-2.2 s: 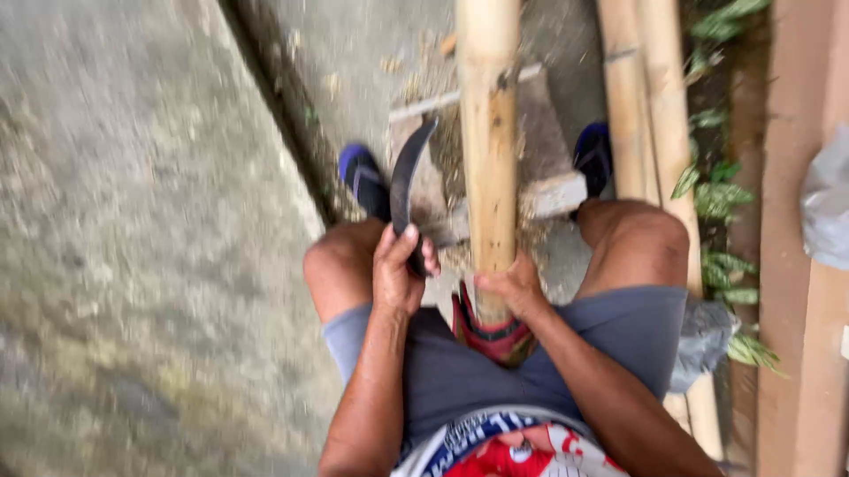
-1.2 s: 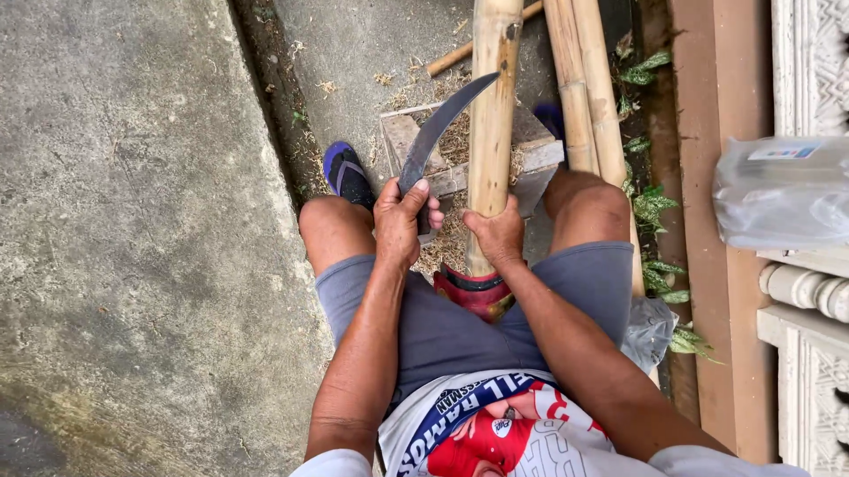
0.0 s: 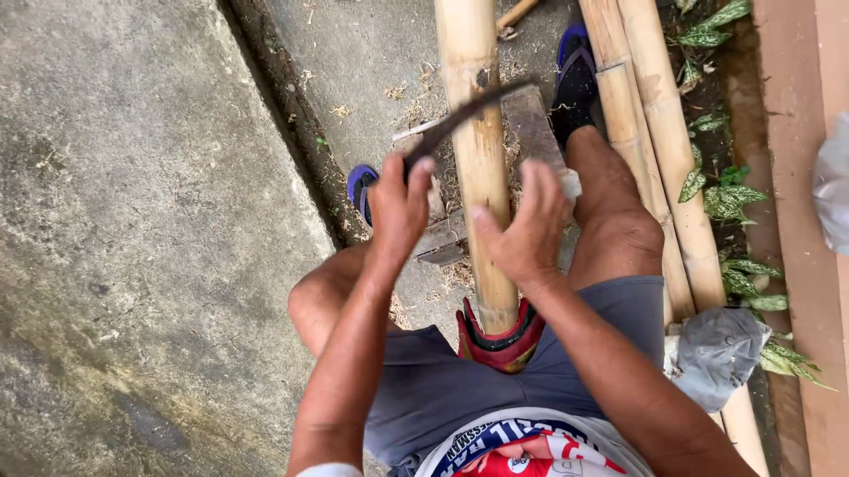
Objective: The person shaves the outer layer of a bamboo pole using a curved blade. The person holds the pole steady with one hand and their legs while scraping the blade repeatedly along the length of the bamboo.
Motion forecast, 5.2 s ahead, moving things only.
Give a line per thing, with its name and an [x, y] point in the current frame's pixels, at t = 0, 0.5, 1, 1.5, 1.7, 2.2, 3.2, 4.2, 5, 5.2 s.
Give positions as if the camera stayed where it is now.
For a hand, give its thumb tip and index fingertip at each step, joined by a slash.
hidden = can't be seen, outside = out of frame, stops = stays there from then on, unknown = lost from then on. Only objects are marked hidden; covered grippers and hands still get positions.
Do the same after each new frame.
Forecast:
curved metal blade: [451, 122] [470, 58] [469, 42] [430, 23] [443, 36] [416, 19] [464, 66] [463, 62] [479, 86] [453, 65]
left hand: [425, 159]/[417, 157] [432, 85]/[425, 91] [432, 62]/[419, 65] [413, 55]/[409, 58] [418, 70]/[413, 72] [400, 53]/[397, 63] [436, 97]/[429, 103] [431, 95]/[418, 96] [465, 107]/[445, 108] [462, 103]/[448, 101]
right hand: [480, 206]/[536, 158] [461, 227]/[510, 177] [460, 234]/[510, 183] [460, 236]/[510, 185] [461, 235]/[509, 186] [459, 237]/[510, 187] [459, 236]/[509, 188] [453, 236]/[499, 189] [464, 239]/[516, 194] [470, 241]/[521, 198]

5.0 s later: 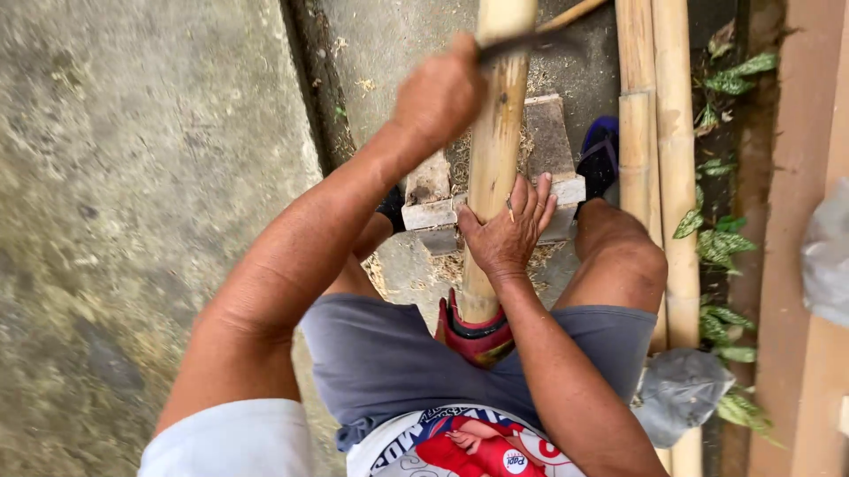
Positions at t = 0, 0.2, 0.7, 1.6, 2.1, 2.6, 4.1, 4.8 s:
curved metal blade: [511, 46] [490, 20] [477, 25] [492, 47] [481, 35] [485, 44] [477, 63] [472, 21]
left hand: [492, 65]/[472, 64] [490, 61]/[477, 58] [475, 71]/[468, 65] [455, 49]/[437, 48] [447, 50]/[431, 65] [451, 62]/[433, 77] [447, 83]/[435, 100] [442, 50]/[433, 66]
right hand: [463, 209]/[523, 173] [468, 212]/[528, 178] [487, 200]/[545, 166] [559, 55]/[566, 52] [563, 31]/[568, 19] [561, 43]/[566, 37] [549, 56]/[551, 56] [554, 16]/[559, 6]

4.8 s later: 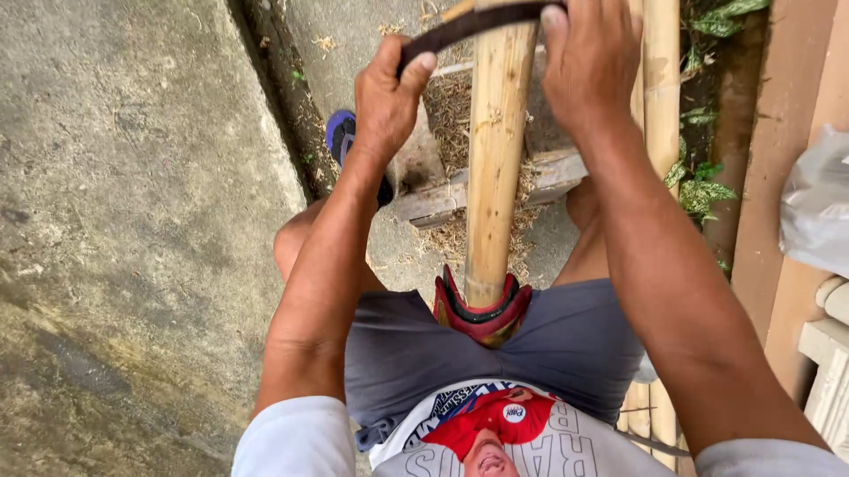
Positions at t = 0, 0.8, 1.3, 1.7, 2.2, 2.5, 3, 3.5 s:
curved metal blade: [467, 24] [465, 26] [489, 53] [464, 23] [457, 20] [467, 40] [471, 72] [474, 142]
left hand: [434, 57]/[420, 70] [436, 66]/[420, 77] [442, 78]/[422, 89] [442, 61]/[415, 68] [428, 78]/[418, 88] [435, 82]/[418, 90] [433, 103]/[422, 109] [433, 163]/[421, 165]
right hand: [561, 23]/[566, 10] [570, 30]/[571, 31] [567, 58]/[567, 50] [577, 36]/[576, 27] [560, 24]/[570, 26] [560, 27]/[568, 22] [563, 55]/[563, 57] [546, 124]/[544, 131]

